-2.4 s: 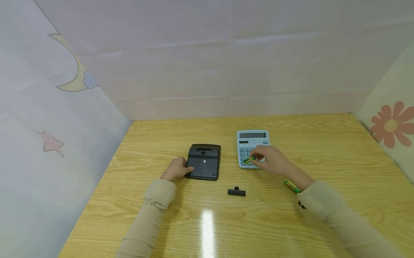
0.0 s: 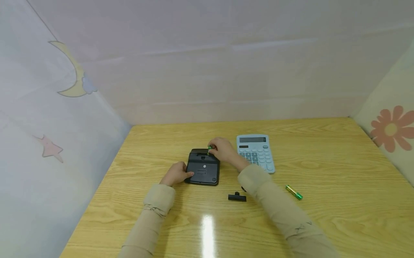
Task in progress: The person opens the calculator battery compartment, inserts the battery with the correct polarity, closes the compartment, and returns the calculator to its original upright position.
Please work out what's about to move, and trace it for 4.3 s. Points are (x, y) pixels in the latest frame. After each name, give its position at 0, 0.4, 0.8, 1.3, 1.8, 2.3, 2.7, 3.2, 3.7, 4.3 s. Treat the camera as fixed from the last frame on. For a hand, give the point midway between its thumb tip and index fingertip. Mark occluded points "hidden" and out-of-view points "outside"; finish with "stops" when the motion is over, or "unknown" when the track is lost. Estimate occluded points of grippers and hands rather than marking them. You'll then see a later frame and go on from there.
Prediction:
green and gold battery: (211, 148) (209, 149) (207, 150) (206, 149) (204, 150) (200, 152) stops
right hand: (212, 149) (211, 149) (208, 149) (206, 149) (205, 150) (202, 152) (201, 154) (202, 154) (204, 154) (206, 155)

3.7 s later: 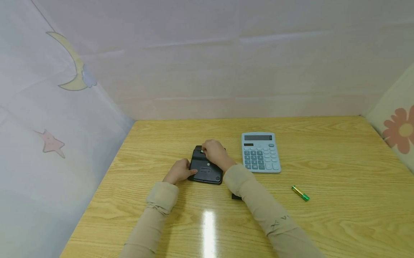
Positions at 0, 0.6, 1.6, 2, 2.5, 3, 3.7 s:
right hand: (208, 152) (210, 153) (210, 150) (212, 147) (219, 148) (222, 160) unknown

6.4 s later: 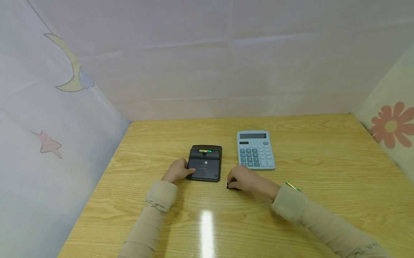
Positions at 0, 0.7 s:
right hand: (234, 188) (232, 178)

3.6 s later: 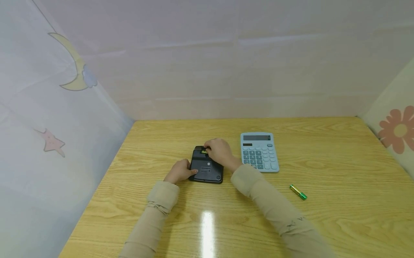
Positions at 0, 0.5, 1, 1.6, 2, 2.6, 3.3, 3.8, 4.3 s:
right hand: (209, 148) (209, 148) (208, 149) (209, 153) (211, 156) (211, 157) (211, 159) (214, 159) (221, 156)

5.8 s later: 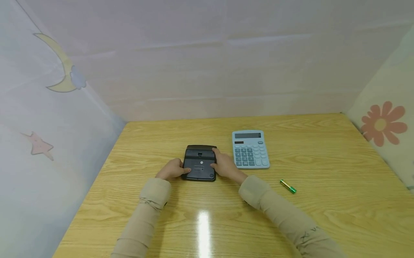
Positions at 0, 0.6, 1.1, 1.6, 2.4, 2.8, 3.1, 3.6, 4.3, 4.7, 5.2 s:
black calculator: (199, 163) (198, 162) (198, 160) (199, 159) (200, 157) (202, 156) (204, 156) (204, 156) (208, 155) stops
left hand: (190, 172) (188, 169) (189, 166) (191, 164) (196, 159) (200, 159) (203, 158) (205, 157) (210, 155) (212, 156) (208, 152)
right hand: (216, 156) (215, 156) (216, 155) (216, 156) (215, 158) (216, 159) (216, 160) (216, 153) (213, 144) stops

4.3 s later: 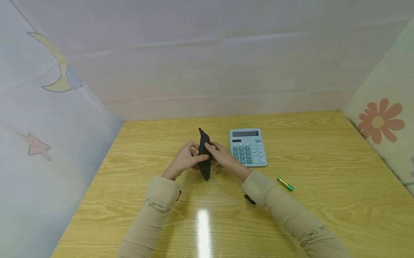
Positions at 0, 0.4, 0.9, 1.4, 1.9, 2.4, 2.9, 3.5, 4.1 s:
left hand: (208, 154) (210, 155) (206, 151) (207, 151) (207, 153) (199, 154) (199, 156) (200, 157) (195, 154)

